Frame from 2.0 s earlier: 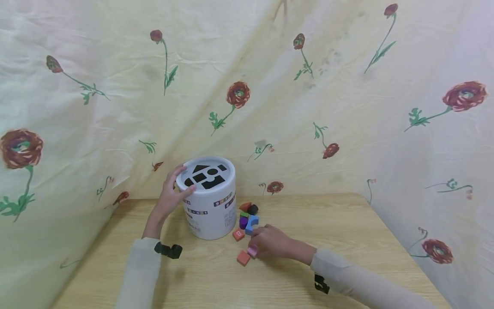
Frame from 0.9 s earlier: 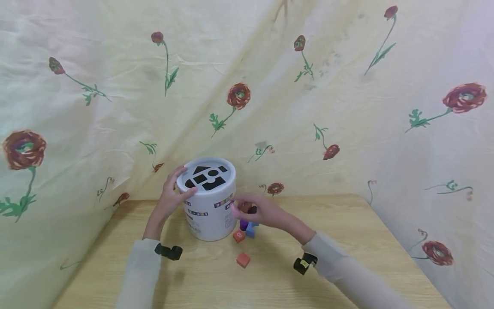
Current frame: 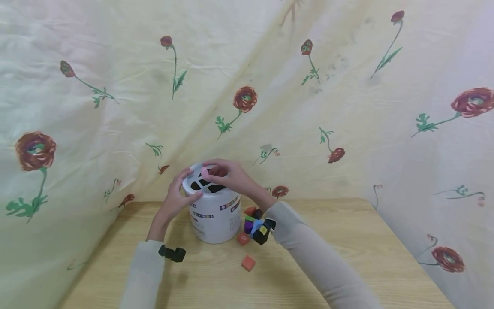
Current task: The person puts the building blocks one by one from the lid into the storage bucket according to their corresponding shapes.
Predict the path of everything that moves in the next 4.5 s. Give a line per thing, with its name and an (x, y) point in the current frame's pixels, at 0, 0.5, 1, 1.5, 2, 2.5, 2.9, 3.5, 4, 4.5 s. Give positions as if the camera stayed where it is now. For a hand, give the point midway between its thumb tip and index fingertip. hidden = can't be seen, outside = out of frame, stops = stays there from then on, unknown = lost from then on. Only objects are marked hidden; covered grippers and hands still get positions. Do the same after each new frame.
small pink block: (205, 173) (195, 182) (195, 182) hidden hidden hidden hidden hidden hidden hidden
right hand: (211, 172) (201, 179) (201, 181) (204, 185) (205, 182) (212, 181) (231, 180) (257, 196) (260, 227) (255, 253)

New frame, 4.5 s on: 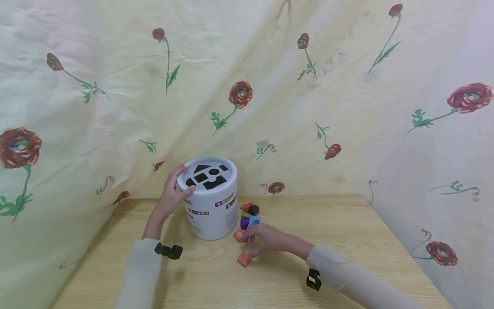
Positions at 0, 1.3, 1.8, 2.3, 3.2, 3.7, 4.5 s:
plain coral square block: (244, 258) (243, 257) (241, 234) (239, 194) (227, 163) stops
right hand: (252, 250) (251, 259) (249, 237) (246, 195) (235, 164) stops

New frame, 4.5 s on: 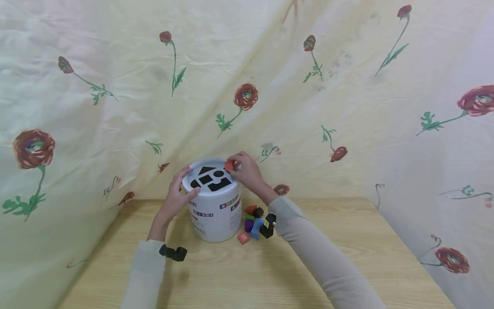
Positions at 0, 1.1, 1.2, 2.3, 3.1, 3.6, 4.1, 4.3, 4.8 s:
right hand: (236, 166) (236, 167) (236, 167) (233, 167) (236, 166) (243, 166) (250, 190) (251, 209) (250, 235)

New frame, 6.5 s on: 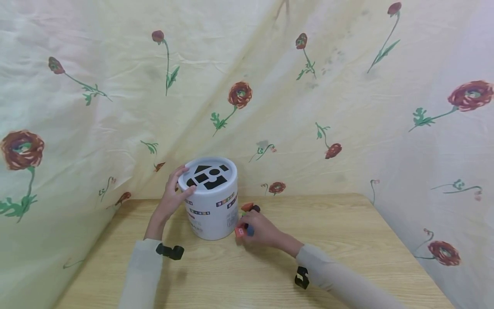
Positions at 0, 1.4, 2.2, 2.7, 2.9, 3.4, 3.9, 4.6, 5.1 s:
coral square block with white marking: (240, 232) (236, 166) (226, 164) (225, 165) (224, 165) (223, 167) hidden hidden hidden
right hand: (249, 233) (246, 167) (234, 163) (232, 162) (232, 162) (231, 165) (231, 162) (233, 163) (248, 173)

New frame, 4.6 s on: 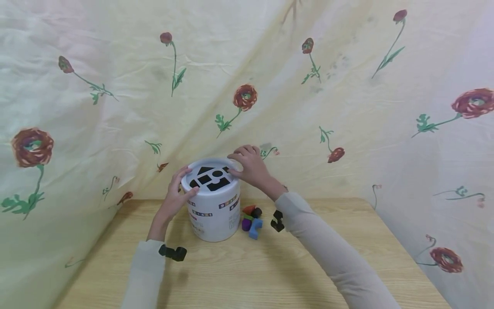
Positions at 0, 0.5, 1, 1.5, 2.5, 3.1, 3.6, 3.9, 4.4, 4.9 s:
purple cylinder block: (246, 225) (246, 225) (246, 225) (246, 225) (244, 229) (243, 231) (246, 213) (247, 194) (233, 174) (223, 168)
right hand: (237, 164) (251, 175) (257, 202) (253, 223) (252, 231) (251, 233) (255, 213) (256, 195) (241, 175) (232, 169)

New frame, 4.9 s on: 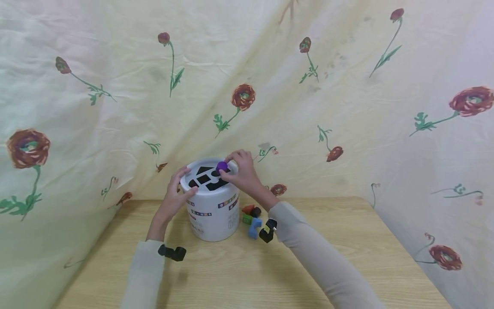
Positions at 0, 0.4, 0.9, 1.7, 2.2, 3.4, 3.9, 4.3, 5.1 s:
right hand: (231, 168) (229, 167) (227, 169) (226, 169) (228, 168) (265, 207) (264, 213) (265, 215) (269, 218)

